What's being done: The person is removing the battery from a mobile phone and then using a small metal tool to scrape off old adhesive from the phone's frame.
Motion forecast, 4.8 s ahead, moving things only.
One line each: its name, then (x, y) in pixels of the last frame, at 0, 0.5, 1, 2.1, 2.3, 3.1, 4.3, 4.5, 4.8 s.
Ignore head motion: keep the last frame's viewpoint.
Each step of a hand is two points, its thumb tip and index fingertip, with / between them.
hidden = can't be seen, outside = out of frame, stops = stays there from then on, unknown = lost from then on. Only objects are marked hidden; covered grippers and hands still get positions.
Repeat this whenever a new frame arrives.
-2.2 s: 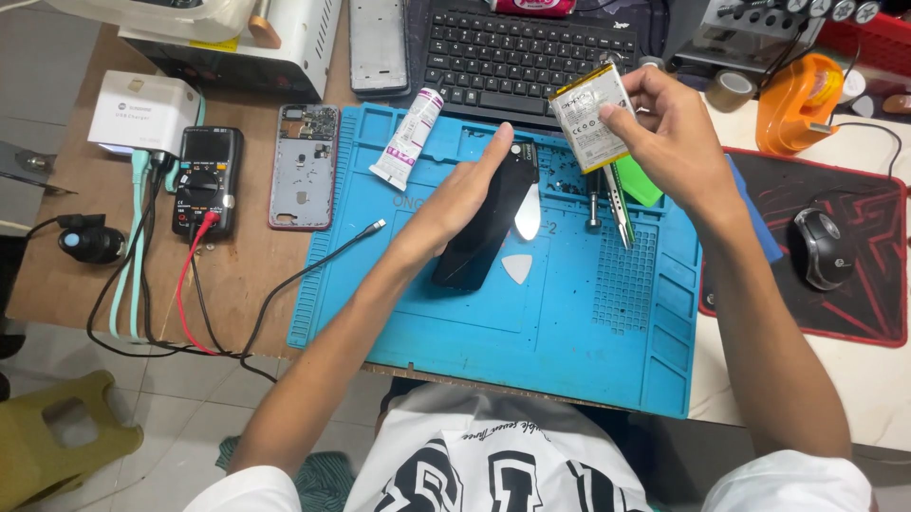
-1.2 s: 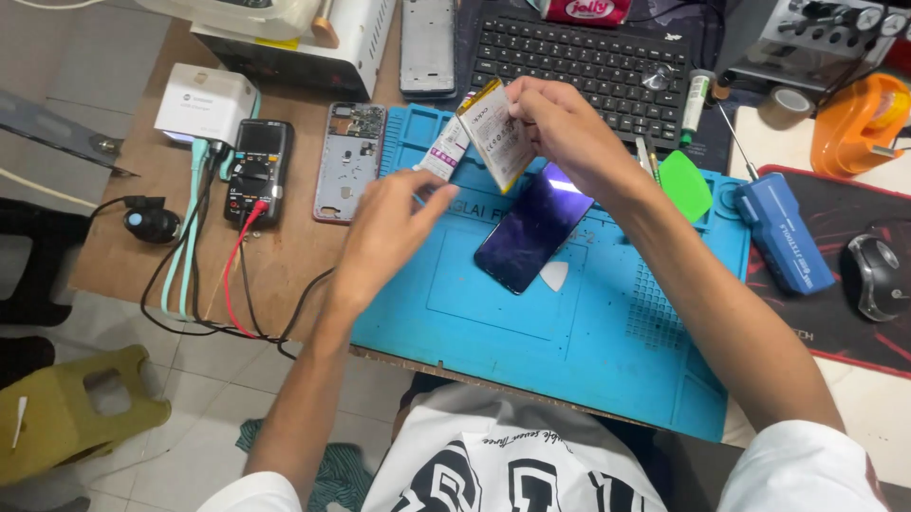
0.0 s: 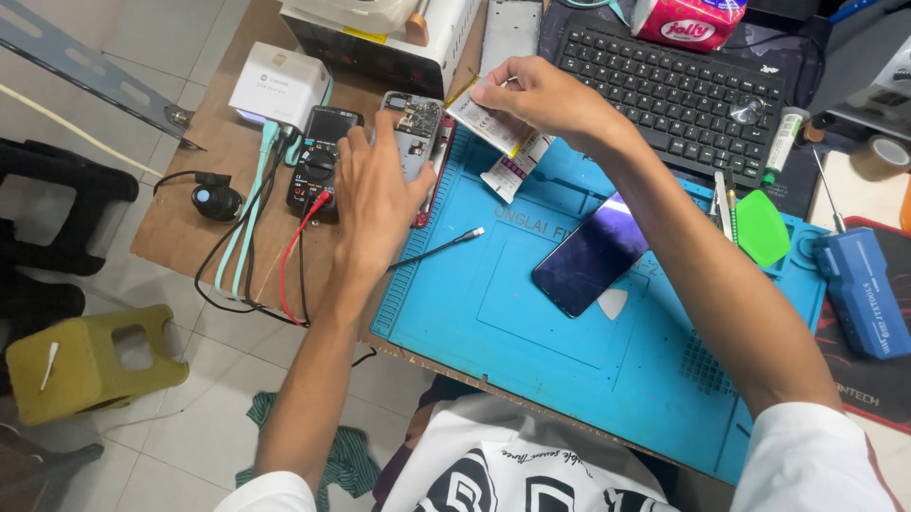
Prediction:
white phone battery with yellow edges: (491, 117) (445, 153) (418, 165) hidden hidden hidden hidden hidden hidden
phone with black screen: (594, 256) (594, 256) (594, 256) (594, 256) (594, 256) (594, 256) (674, 125) (643, 142) (633, 150)
grey phone inner frame: (406, 146) (372, 136) (376, 136) (418, 157) (421, 157) (415, 162) stops
thin metal pry tool with black label: (640, 203) (640, 203) (640, 203) (640, 203) (640, 203) hidden (633, 223) (646, 193) (738, 149)
left hand: (425, 161)/(395, 122) (396, 156)/(360, 118) (397, 158)/(361, 118) (438, 169)/(406, 132) (442, 168)/(406, 125) (535, 180)/(515, 147) (702, 84)/(726, 85) (664, 111)/(675, 85) (656, 112)/(658, 80)
right hand: (474, 88)/(484, 101) (457, 140)/(462, 114) (429, 155)/(436, 130) (476, 98)/(483, 86) (476, 109)/(483, 99) (592, 149)/(603, 161) (624, 221)/(671, 218) (640, 217)/(669, 207) (744, 140)/(752, 119)

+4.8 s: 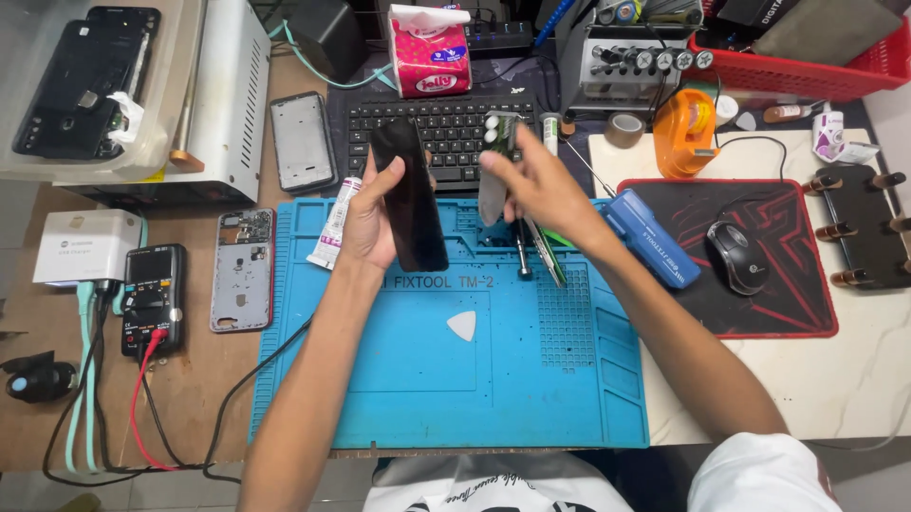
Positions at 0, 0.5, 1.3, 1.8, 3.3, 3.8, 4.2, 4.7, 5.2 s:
phone with black screen: (410, 196) (428, 198) (448, 215) (446, 216) (433, 213) stops
thin metal pry tool with black label: (495, 166) (555, 131) (549, 184) (546, 185) (522, 196) (519, 185) (514, 188) (511, 187) (514, 179)
left hand: (407, 164)/(399, 138) (434, 172)/(439, 155) (402, 177)/(462, 171) (393, 178)/(461, 169) (380, 168)/(447, 149) (384, 167)/(443, 147) (380, 162)/(438, 149) (393, 162)/(439, 156) (394, 167)/(439, 162)
right hand: (488, 161)/(494, 140) (490, 144)/(490, 126) (483, 169)/(495, 163) (481, 175)/(491, 168) (468, 187)/(474, 183) (466, 181)/(471, 178) (462, 184)/(463, 178) stops

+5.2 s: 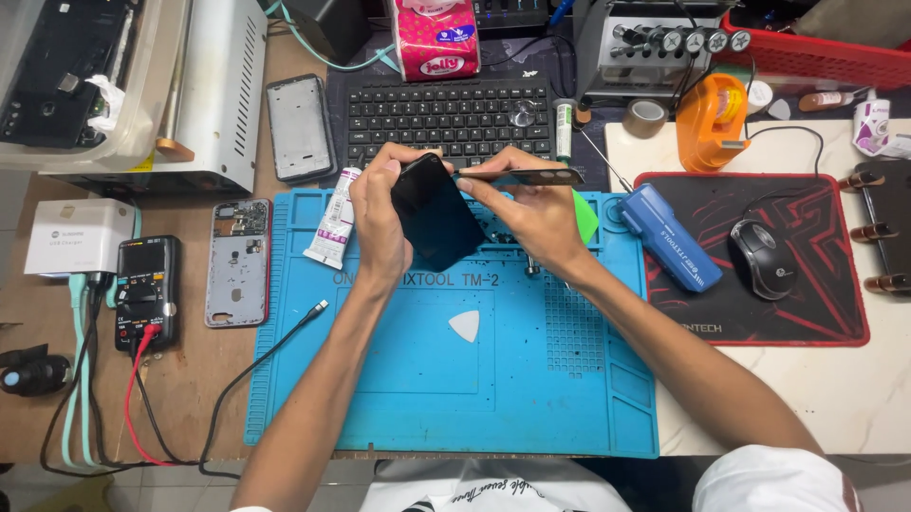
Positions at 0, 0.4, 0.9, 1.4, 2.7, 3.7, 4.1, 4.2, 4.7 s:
phone with black screen: (436, 213) (437, 214) (432, 225) (430, 237) (442, 230) stops
thin metal pry tool with black label: (522, 176) (521, 181) (525, 157) (521, 167) (526, 174) (503, 168) (507, 162) stops
left hand: (392, 162)/(442, 157) (392, 164)/(442, 160) (393, 161)/(437, 171) (391, 166)/(427, 183) (409, 162)/(442, 175) (406, 159)/(436, 168) (416, 164)/(446, 179) (415, 163)/(446, 179) (417, 162)/(450, 187)
right hand: (462, 184)/(466, 173) (462, 186)/(464, 176) (462, 197)/(462, 184) (458, 214)/(456, 201) (459, 191)/(462, 176) (453, 176)/(459, 171) (453, 177)/(462, 165) (456, 179)/(463, 167) (473, 171)/(478, 158)

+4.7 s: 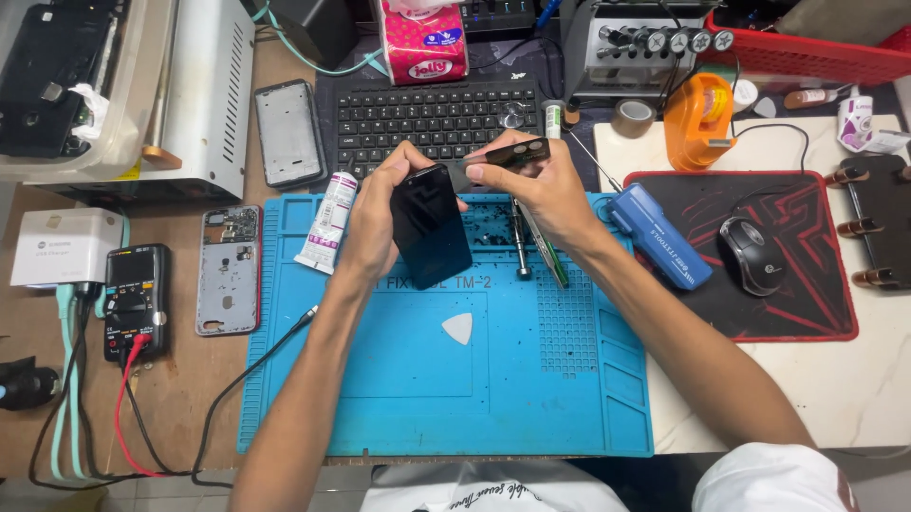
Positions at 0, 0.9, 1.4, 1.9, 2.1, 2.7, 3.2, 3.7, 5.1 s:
phone with black screen: (430, 226) (436, 241) (433, 239) (437, 223) (436, 227) (439, 235) (450, 239) (448, 235) (455, 245)
thin metal pry tool with black label: (495, 161) (497, 166) (497, 163) (522, 135) (518, 136) (520, 154) (519, 163) (517, 142) (518, 139)
left hand: (407, 165)/(440, 190) (421, 175)/(454, 208) (422, 164)/(459, 209) (394, 147)/(478, 195) (388, 153)/(482, 202) (389, 161)/(475, 215) (416, 183)/(484, 191) (393, 171)/(482, 172) (401, 169)/(495, 163)
right hand: (463, 173)/(468, 160) (463, 183)/(466, 167) (472, 196)/(466, 173) (487, 169)/(490, 158) (478, 167)/(483, 155) (478, 181)/(481, 165) (480, 185)/(482, 174) (475, 170)/(478, 155) (472, 169)/(474, 151)

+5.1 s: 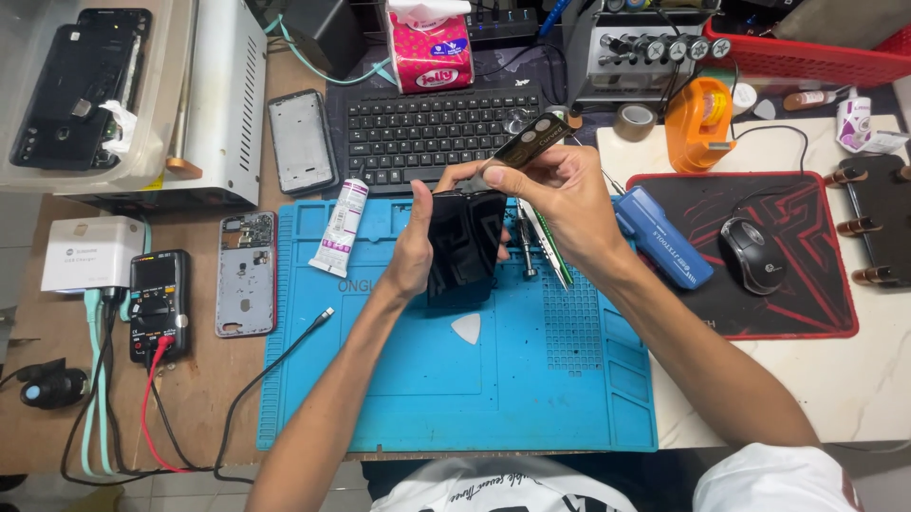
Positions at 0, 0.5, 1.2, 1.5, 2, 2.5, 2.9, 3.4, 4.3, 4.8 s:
phone with black screen: (464, 249) (466, 257) (471, 257) (471, 257) (461, 143) (374, 198) (417, 199) (428, 218) (440, 245) (456, 248)
thin metal pry tool with black label: (524, 148) (494, 183) (494, 183) (488, 166) (566, 106) (491, 209) (528, 234) (536, 245) (520, 278) (528, 245)
left hand: (412, 178)/(501, 170) (440, 190)/(512, 190) (433, 188)/(516, 205) (432, 189)/(510, 189) (312, 169)/(391, 111) (264, 173)/(366, 119) (334, 161)/(419, 133) (356, 177)/(435, 170) (388, 177)/(448, 203) (407, 178)/(477, 207)
right hand: (480, 177)/(481, 160) (468, 200)/(469, 188) (472, 211)/(474, 203) (483, 223)/(473, 197) (530, 127)/(535, 116) (464, 206)/(443, 203) (493, 236)/(496, 230) (498, 246)/(504, 250) (504, 288)/(507, 291) (516, 258)/(514, 271)

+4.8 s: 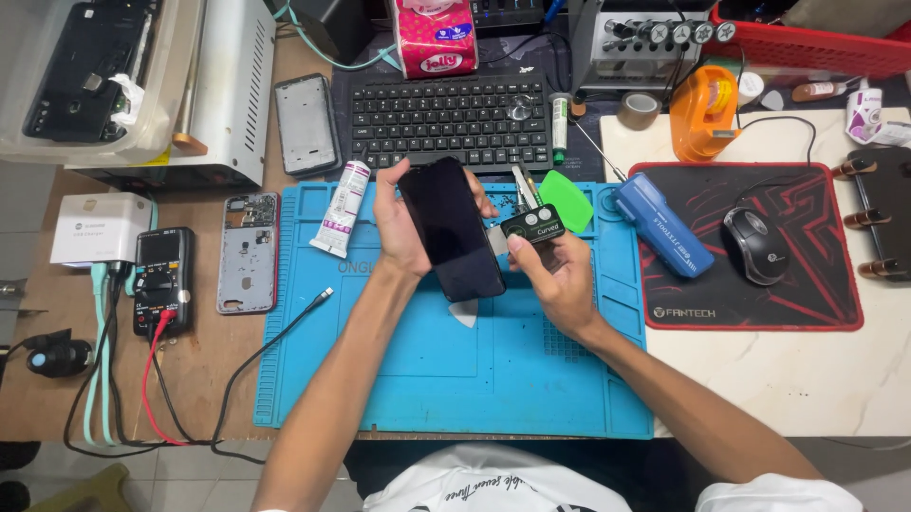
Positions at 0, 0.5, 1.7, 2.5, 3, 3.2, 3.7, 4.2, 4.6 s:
phone with black screen: (451, 229) (463, 234) (428, 189) (484, 191) (471, 197) (466, 198) (463, 203) (450, 186) (439, 185)
thin metal pry tool with black label: (524, 229) (524, 219) (477, 252) (520, 230) (506, 226) (500, 227) (507, 238) (485, 234) (477, 229)
left hand: (404, 158)/(473, 188) (422, 166)/(476, 180) (345, 173)/(387, 141) (454, 183)/(456, 149) (450, 196)/(505, 178) (439, 194)/(497, 175) (451, 200)/(498, 180) (474, 179)/(458, 163) (467, 170)/(448, 156)
right hand: (512, 242)/(510, 255) (510, 229)/(511, 240) (473, 264)/(469, 273) (506, 226)/(508, 229) (497, 233)/(500, 236) (496, 236)/(501, 244) (498, 245)/(498, 251) (483, 251)/(489, 251) (484, 252)/(488, 259)

